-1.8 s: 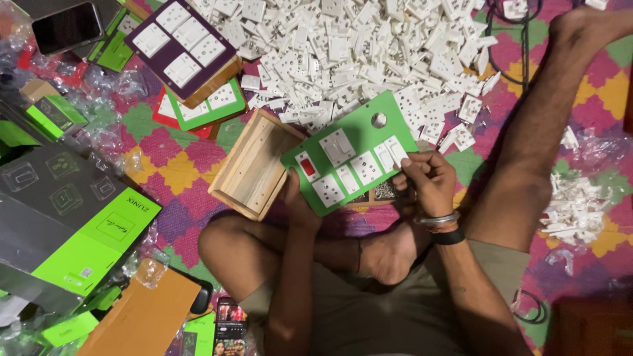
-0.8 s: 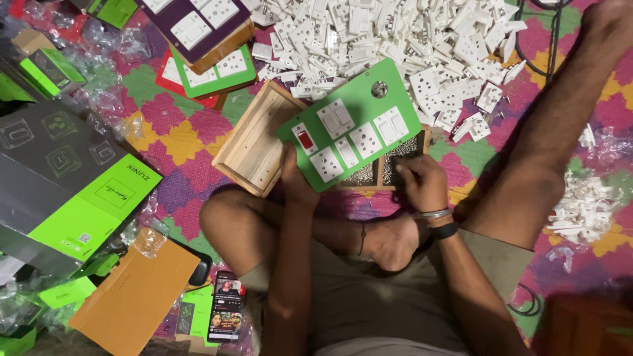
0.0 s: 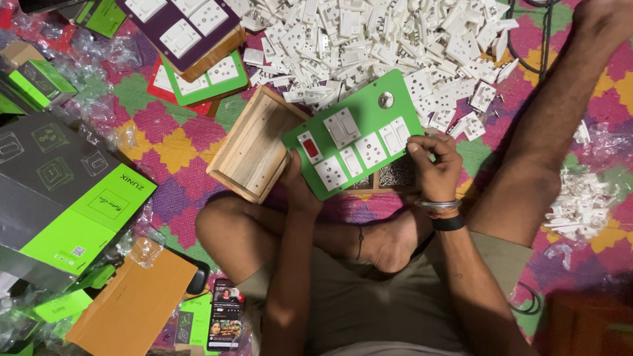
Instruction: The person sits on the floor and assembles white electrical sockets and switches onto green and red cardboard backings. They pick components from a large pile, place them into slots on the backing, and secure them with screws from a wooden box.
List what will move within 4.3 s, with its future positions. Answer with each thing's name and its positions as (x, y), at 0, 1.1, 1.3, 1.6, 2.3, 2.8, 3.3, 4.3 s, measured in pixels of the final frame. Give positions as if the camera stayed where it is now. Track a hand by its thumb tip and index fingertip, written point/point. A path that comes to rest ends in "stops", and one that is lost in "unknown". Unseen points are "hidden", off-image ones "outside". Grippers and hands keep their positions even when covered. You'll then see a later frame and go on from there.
right hand: (412, 147)/(414, 140) (406, 162)/(407, 160) (405, 157)/(403, 151) (407, 157)/(403, 151) (401, 148)/(406, 152) (386, 171)/(391, 165) (392, 169)/(396, 165) (415, 162)/(419, 152)

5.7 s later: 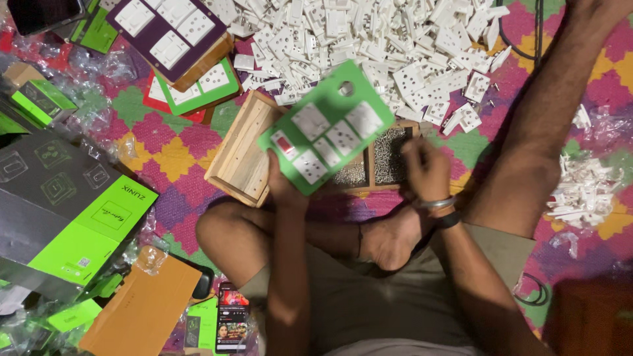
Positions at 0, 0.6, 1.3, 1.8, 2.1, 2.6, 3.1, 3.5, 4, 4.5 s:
green switchboard panel with round hole: (326, 129) (341, 141) (364, 154) (364, 156) (365, 159) (368, 147) (390, 214) (365, 197) (309, 191) (286, 187)
left hand: (272, 153)/(292, 135) (286, 155)/(303, 140) (308, 160)/(325, 149) (307, 162)/(326, 151) (308, 162)/(327, 152) (315, 163)/(296, 138) (388, 240)/(385, 184) (327, 204)/(351, 186) (267, 198)/(292, 171) (243, 200)/(260, 176)
right hand: (404, 149)/(408, 147) (404, 162)/(402, 156) (400, 153)/(415, 135) (399, 156)/(416, 132) (397, 156)/(417, 133) (434, 146)/(432, 122) (400, 152)/(398, 164) (330, 130)/(322, 128) (387, 118)/(380, 108) (344, 181)/(346, 183)

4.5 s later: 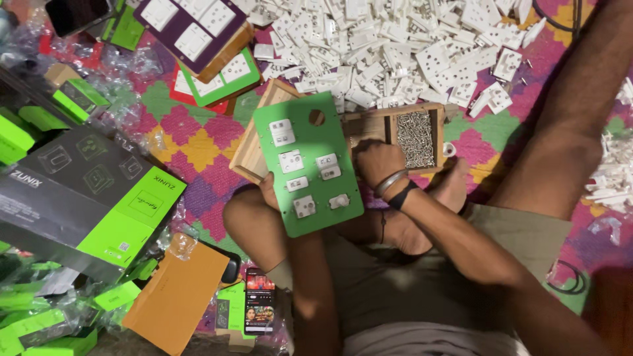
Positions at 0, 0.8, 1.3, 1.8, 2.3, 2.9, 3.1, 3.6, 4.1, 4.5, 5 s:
green switchboard panel with round hole: (309, 164) (321, 165) (351, 169) (352, 166) (351, 168) (353, 168) (351, 166) (355, 169) stops
left hand: (268, 177)/(282, 154) (284, 170)/(304, 153) (317, 170)/(334, 159) (324, 169)/(340, 166) (319, 167)/(331, 168) (319, 167)/(330, 172) (315, 167)/(326, 170) (317, 168)/(329, 165) (328, 170)/(349, 167) stops
right hand: (367, 156)/(369, 159) (365, 163)/(362, 155) (363, 128)/(361, 131) (367, 124)/(364, 126) (372, 118)/(369, 120) (394, 108)/(389, 110) (388, 112)/(388, 105) (383, 117)/(385, 115) (368, 126)/(367, 129) (365, 128)/(366, 127) (358, 129)/(365, 130)

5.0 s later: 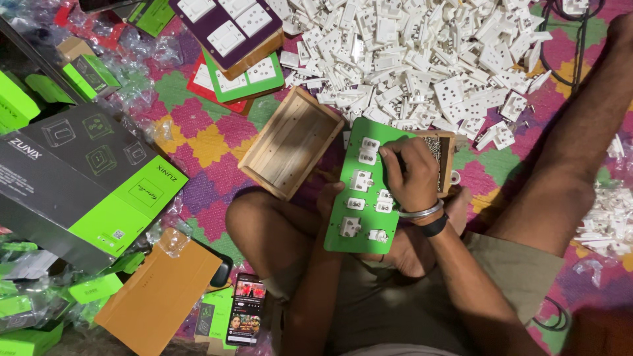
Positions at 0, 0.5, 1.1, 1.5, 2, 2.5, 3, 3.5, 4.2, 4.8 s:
left hand: (339, 183)/(363, 184) (341, 186)/(367, 184) (334, 182)/(349, 186) (330, 180)/(344, 182) (332, 180)/(353, 179) (343, 183)/(367, 182) (344, 186)/(369, 182) (345, 185)/(371, 182) (340, 184)/(366, 180) (339, 182)/(366, 178)
right hand: (384, 148)/(390, 150) (384, 147)/(392, 150) (394, 153)/(393, 146) (393, 165)/(391, 154) (389, 167)/(392, 162) (396, 147)/(393, 150) (394, 148)/(392, 152) (393, 149)/(396, 148) (397, 166)/(388, 161) (395, 162)/(392, 153)

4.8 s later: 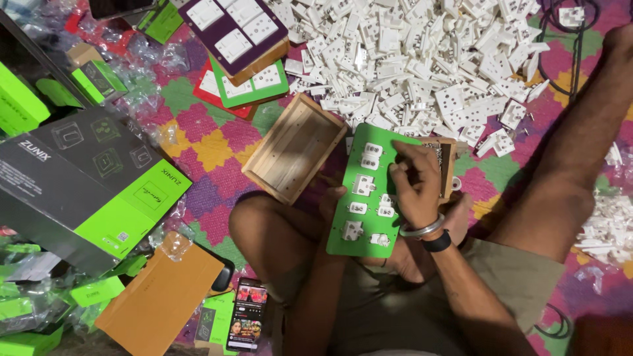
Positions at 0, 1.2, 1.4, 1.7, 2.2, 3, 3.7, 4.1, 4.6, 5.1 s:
green switchboard panel with round hole: (371, 191) (305, 169) (316, 171) (334, 173) (338, 170) (345, 172) (360, 180) stops
left hand: (340, 187)/(367, 184) (275, 169)/(292, 148) (278, 169)/(296, 149) (291, 165)/(313, 143) (303, 171)/(321, 159) (318, 171)/(340, 162) (333, 180)/(361, 173) (336, 182)/(358, 179) (328, 179)/(357, 170) (328, 179)/(356, 171)
right hand: (396, 168)/(392, 159) (393, 160)/(393, 153) (376, 178)/(380, 177) (367, 174)/(371, 175) (369, 174)/(375, 176) (380, 159)/(378, 158) (373, 155)/(370, 155) (371, 158)/(369, 157) (370, 167)/(371, 156) (377, 172)/(368, 161)

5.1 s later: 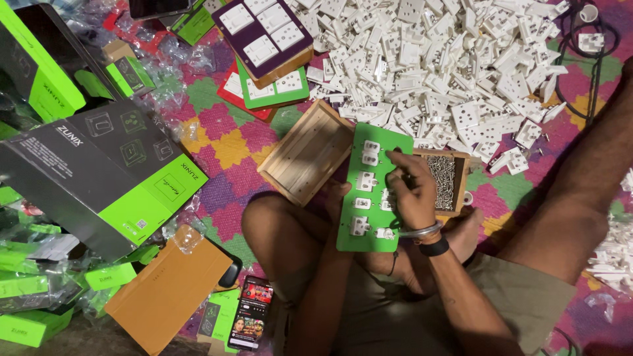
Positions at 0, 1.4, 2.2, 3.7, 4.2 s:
green switchboard panel with round hole: (374, 189) (353, 176) (380, 190) (391, 198) (328, 178)
left hand: (344, 184)/(371, 178) (321, 177)/(340, 169) (359, 187)/(397, 185) (375, 193)/(400, 189) (295, 179)/(314, 161)
right hand: (394, 180)/(386, 169) (394, 192)/(393, 184) (387, 147)/(386, 144) (399, 148)/(409, 146) (394, 189)/(403, 186)

